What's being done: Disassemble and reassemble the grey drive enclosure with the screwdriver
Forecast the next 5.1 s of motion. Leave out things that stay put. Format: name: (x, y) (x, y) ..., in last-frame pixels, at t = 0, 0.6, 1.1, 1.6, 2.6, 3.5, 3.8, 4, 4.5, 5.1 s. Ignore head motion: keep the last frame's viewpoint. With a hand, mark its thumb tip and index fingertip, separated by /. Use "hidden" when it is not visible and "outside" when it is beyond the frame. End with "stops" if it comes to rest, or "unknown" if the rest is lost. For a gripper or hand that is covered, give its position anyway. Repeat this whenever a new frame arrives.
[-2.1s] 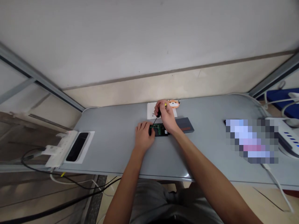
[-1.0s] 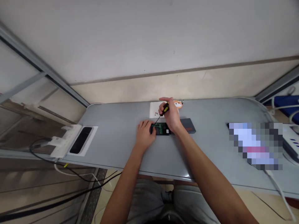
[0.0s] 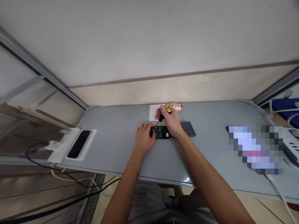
right hand: (161, 105)/(163, 112) (161, 105)/(159, 111) (162, 105)/(156, 109) (167, 104)/(161, 107) (160, 106)/(164, 113) (162, 105)/(156, 110) (162, 105)/(162, 113) (168, 103)/(160, 109) (169, 102)/(161, 105) (166, 103)/(163, 107)

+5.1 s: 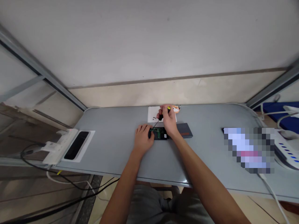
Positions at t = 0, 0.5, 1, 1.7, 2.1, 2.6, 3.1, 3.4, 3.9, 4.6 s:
black and yellow screwdriver: (161, 117) (169, 112) (184, 132) (180, 136) (169, 136) (194, 119) (170, 119) (168, 120) (172, 121) (173, 124)
grey drive enclosure shell: (184, 131) (184, 131) (178, 132) (174, 136) (162, 136) (164, 135) (164, 135) (162, 134) (160, 132) (160, 131)
left hand: (151, 132)/(153, 129) (151, 133)/(153, 130) (154, 143)/(156, 124) (156, 142)/(156, 126) (158, 144)/(156, 126) (160, 144)/(157, 128) (158, 137)/(158, 129) (155, 132)/(156, 129) (153, 129)/(153, 131) (154, 131)/(151, 124)
right hand: (164, 105)/(161, 108) (177, 102)/(176, 105) (182, 138)/(174, 127) (180, 143)/(173, 135) (168, 144)/(162, 135) (199, 106)/(188, 110) (175, 115)/(172, 119) (171, 118)/(169, 120) (178, 114)/(173, 119) (180, 114)/(173, 122)

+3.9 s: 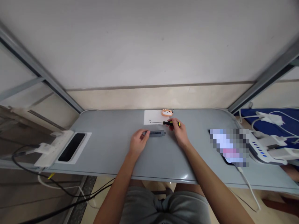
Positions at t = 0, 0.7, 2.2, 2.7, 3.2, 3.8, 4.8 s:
black and yellow screwdriver: (166, 123) (167, 126) (161, 124) (174, 123) (178, 126) stops
left hand: (149, 131)/(149, 133) (150, 132)/(147, 126) (146, 130)/(147, 132) (147, 130)/(147, 127) (159, 132)/(159, 129) (158, 131)/(158, 131) (155, 132)/(161, 132)
right hand: (172, 117)/(167, 122) (173, 117)/(168, 124) (163, 122)/(162, 124) (179, 117)/(178, 122) (184, 119)/(184, 123) stops

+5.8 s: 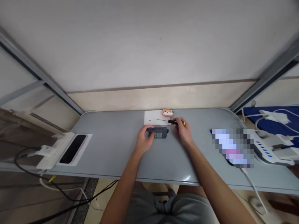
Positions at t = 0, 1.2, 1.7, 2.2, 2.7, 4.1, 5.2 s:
black and yellow screwdriver: (171, 121) (164, 123) (171, 124) (168, 126) (168, 127) (163, 125) (176, 124)
grey drive enclosure shell: (158, 133) (162, 138) (159, 135) (158, 136) (158, 136) (152, 133) (152, 135)
left hand: (151, 132)/(153, 129) (159, 146)/(159, 131) (150, 126)/(151, 135) (145, 126)/(150, 127) (146, 128)/(150, 128) (143, 131)/(146, 129) (148, 136)/(152, 133)
right hand: (175, 117)/(173, 121) (167, 121)/(165, 123) (181, 115)/(174, 121) (175, 117)/(171, 124) (174, 117)/(170, 124) (164, 122)/(163, 124) (182, 117)/(179, 122)

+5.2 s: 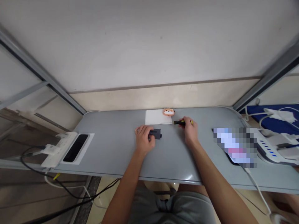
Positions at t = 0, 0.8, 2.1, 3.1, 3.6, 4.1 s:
grey drive enclosure shell: (153, 134) (150, 134) (153, 134) (155, 133) (156, 132) (159, 131)
left hand: (149, 135)/(154, 132) (146, 135)/(150, 132) (152, 134)/(157, 130) (154, 134)/(160, 130) (151, 133)/(151, 126) (153, 129)/(154, 126)

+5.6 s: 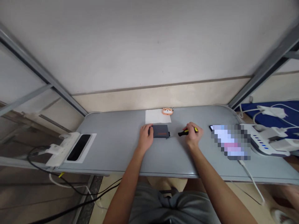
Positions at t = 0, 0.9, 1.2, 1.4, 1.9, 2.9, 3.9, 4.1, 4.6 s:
black and yellow screwdriver: (183, 133) (173, 131) (175, 128) (174, 128) (179, 125) (178, 125) (173, 133) (174, 133) (177, 127)
grey drive enclosure shell: (160, 131) (159, 132) (159, 132) (159, 132) (158, 131) (155, 136) stops
left hand: (151, 128)/(153, 125) (155, 130)/(158, 130) (159, 132)/(159, 129) (156, 130)/(157, 130) (148, 116)/(148, 117) (150, 127)/(153, 122) (151, 127)/(155, 126) (151, 128)/(155, 127) (159, 132)/(160, 131)
right hand: (186, 124)/(183, 132) (180, 123)/(176, 130) (182, 119)/(178, 126) (181, 119)/(178, 126) (187, 119)/(182, 124) (186, 118)/(181, 124) (176, 122)/(176, 130) (178, 122)/(177, 129) (184, 118)/(181, 124)

